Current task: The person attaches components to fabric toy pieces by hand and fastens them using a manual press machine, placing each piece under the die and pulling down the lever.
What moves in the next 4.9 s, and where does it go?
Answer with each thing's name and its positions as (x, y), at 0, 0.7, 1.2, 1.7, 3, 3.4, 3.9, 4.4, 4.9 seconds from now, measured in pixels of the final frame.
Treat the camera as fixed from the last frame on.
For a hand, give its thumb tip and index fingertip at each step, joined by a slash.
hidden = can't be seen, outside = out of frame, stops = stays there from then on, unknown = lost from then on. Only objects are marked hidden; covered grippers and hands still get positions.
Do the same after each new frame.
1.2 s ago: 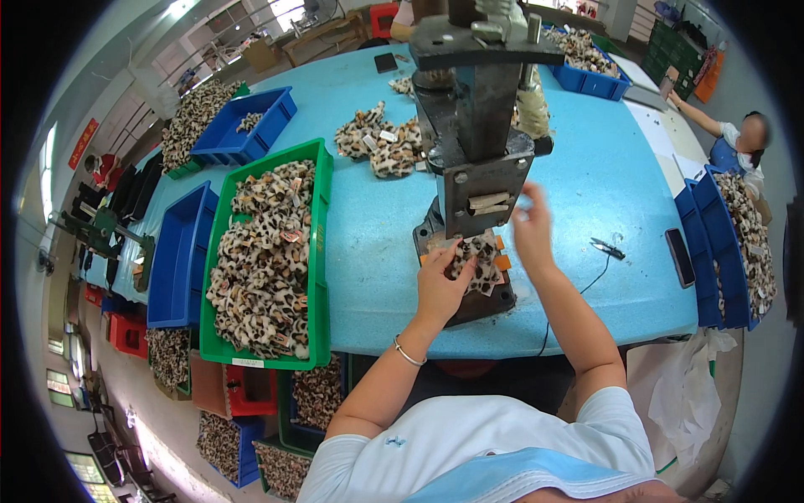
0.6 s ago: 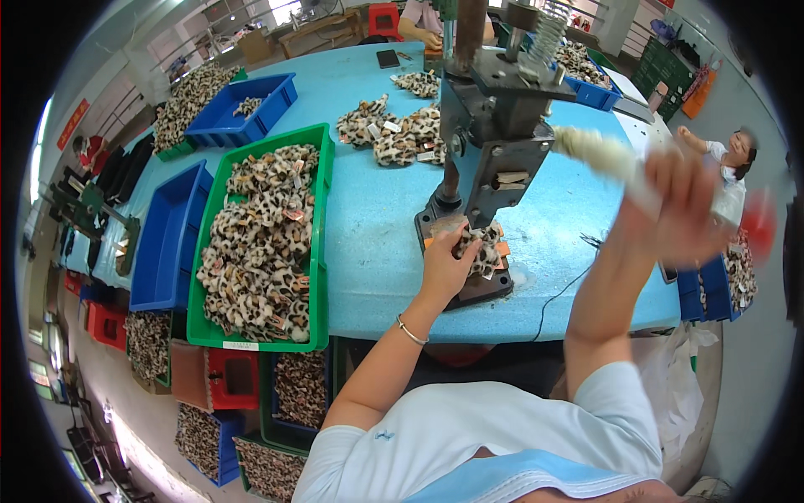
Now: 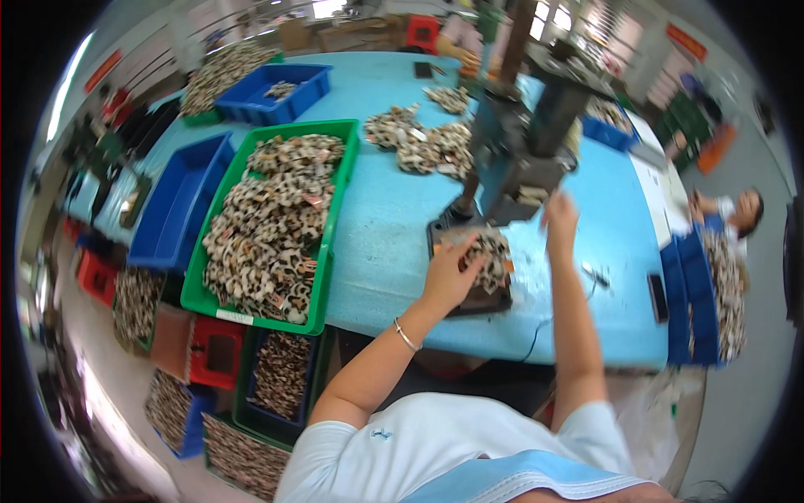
leopard-print fabric piece: (487, 258) (285, 191) hidden hidden hidden hidden hidden hidden hidden
leopard-print fabric piece: hidden hidden (562, 151) (562, 151) (564, 151) (551, 189) (542, 210) stops
left hand: (483, 261)/(475, 235) (302, 190)/(294, 183) (279, 171)/(266, 187) (266, 179)/(248, 163) (401, 297)/(396, 292) (398, 292)/(396, 282) (412, 293)/(406, 287) (412, 292)/(406, 289) (408, 289)/(402, 284)
right hand: (553, 189)/(545, 197) (499, 311)/(504, 294) (509, 320)/(528, 303) (501, 320)/(516, 304) (547, 160)/(556, 163) (525, 212)/(537, 203) (518, 238)/(532, 230) stops

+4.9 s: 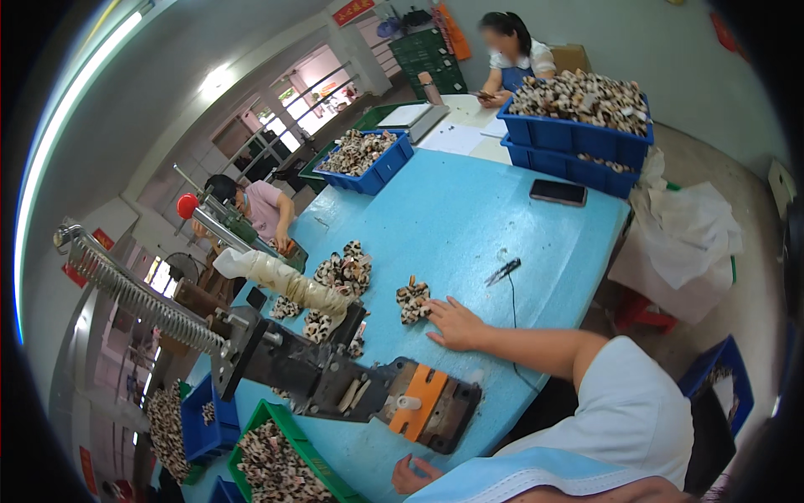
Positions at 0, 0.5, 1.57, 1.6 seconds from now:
leopard-print fabric piece: (413, 301) (413, 301) (455, 415) (456, 416)
left hand: (413, 459)/(407, 459) (418, 455)/(400, 455) (447, 415)/(452, 399) (446, 416)/(450, 400)
right hand: (431, 334)/(430, 314) (431, 336)/(429, 320) (497, 423)/(494, 419) (498, 427)/(495, 422)

